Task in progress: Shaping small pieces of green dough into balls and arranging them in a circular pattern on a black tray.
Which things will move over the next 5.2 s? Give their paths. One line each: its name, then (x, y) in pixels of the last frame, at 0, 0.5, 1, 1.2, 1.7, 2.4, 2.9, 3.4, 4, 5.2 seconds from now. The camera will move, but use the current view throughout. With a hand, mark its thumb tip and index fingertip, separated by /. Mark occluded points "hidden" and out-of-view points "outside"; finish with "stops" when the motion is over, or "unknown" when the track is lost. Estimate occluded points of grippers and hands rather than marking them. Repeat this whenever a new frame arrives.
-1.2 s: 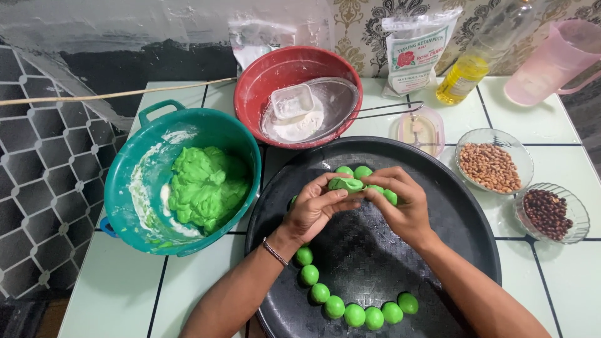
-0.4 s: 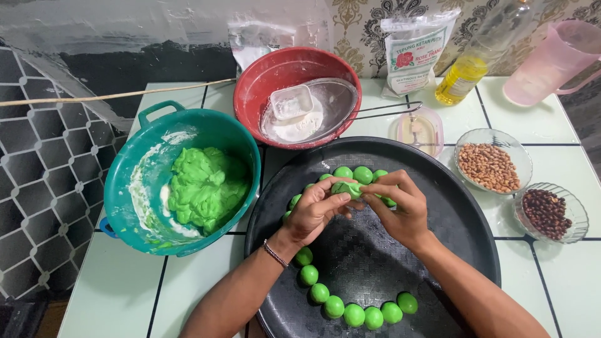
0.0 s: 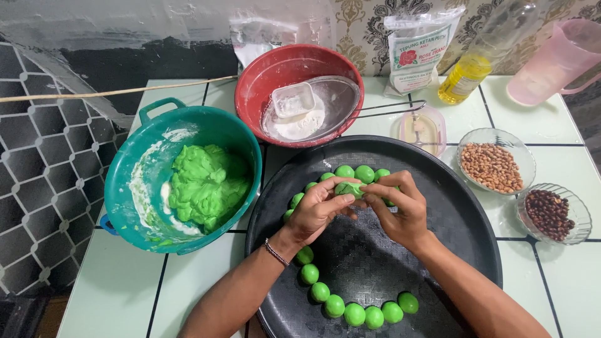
small piece of green dough: (349, 190) (352, 190) (357, 193) (363, 191) stops
left hand: (353, 196)/(360, 179) (353, 203)/(361, 177) (353, 203)/(357, 178) (355, 205)/(355, 178) (358, 221)/(362, 187) (352, 219)/(362, 182) (352, 219)/(364, 182) (354, 223)/(365, 183) (357, 221)/(365, 186) (352, 212)/(363, 183)
right hand: (368, 193)/(365, 185) (367, 189)/(365, 181) (361, 193)/(360, 181) (357, 199)/(362, 175) (355, 197)/(356, 189) (352, 200)/(353, 194) (349, 206)/(348, 185) (349, 207)/(349, 187) (357, 201)/(355, 196) (355, 205)/(360, 177)

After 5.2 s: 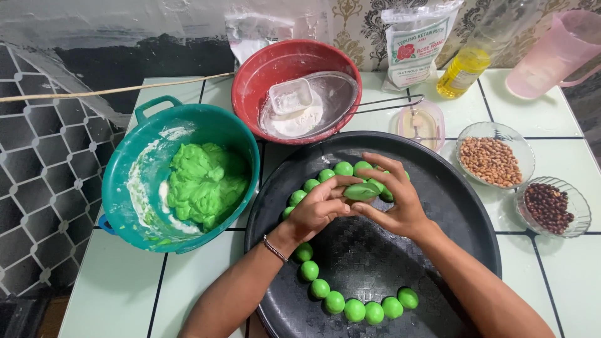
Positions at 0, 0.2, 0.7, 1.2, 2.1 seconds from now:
small piece of green dough: (362, 192) (360, 190) (356, 189) (353, 189) (347, 186)
left hand: (350, 209)/(361, 179) (351, 206)/(361, 177) (352, 200)/(358, 176) (347, 193)/(354, 177) (335, 188)/(347, 175)
right hand: (353, 201)/(358, 173) (355, 199)/(355, 183) (356, 201)/(356, 181) (357, 199)/(357, 180) (363, 193)/(366, 173)

